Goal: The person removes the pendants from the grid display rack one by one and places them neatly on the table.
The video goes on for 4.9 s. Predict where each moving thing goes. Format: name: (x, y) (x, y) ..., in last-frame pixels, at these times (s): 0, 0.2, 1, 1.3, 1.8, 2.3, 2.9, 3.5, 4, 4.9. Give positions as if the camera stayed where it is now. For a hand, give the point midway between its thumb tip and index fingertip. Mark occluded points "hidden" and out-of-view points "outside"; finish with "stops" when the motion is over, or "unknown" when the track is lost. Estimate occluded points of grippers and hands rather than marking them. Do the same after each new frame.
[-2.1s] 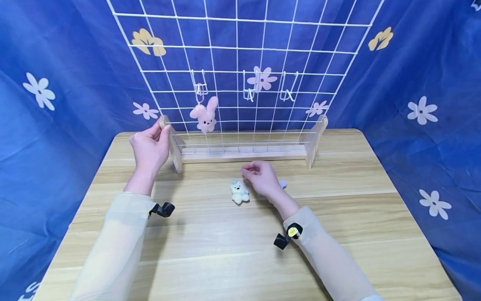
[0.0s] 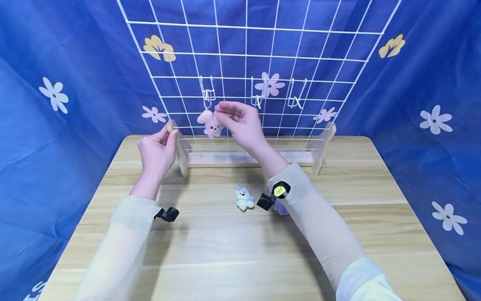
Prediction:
pink plush bunny pendant: (212, 125) (212, 125) (210, 125) (210, 125) (209, 128) (209, 128) (212, 132) (214, 147) (214, 164) (217, 183)
right hand: (203, 110) (201, 108) (194, 103) (194, 100) (193, 96) (193, 95) (196, 99) (197, 115) (197, 135) (201, 160)

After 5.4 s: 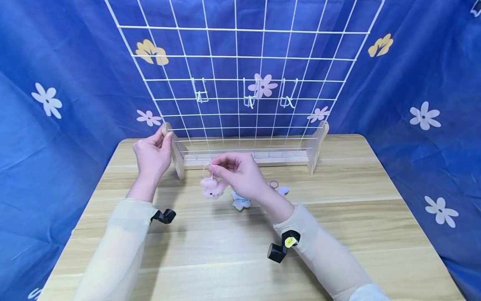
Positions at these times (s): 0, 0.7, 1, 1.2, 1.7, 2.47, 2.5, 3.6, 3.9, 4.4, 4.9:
pink plush bunny pendant: (213, 188) (210, 197) (208, 201) (207, 207) (205, 213) (204, 209) (204, 209) (202, 206) stops
right hand: (197, 169) (193, 181) (191, 187) (190, 192) (189, 200) (185, 186) (185, 186) (186, 180) (185, 180) (185, 180) (189, 180)

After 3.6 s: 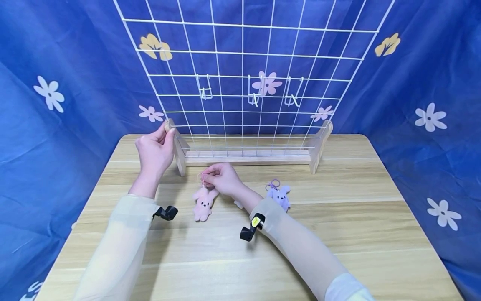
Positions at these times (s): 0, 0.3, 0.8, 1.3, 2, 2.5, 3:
right hand: (188, 178) (187, 178) (187, 178) (191, 177) (194, 173) (214, 163) (241, 161)

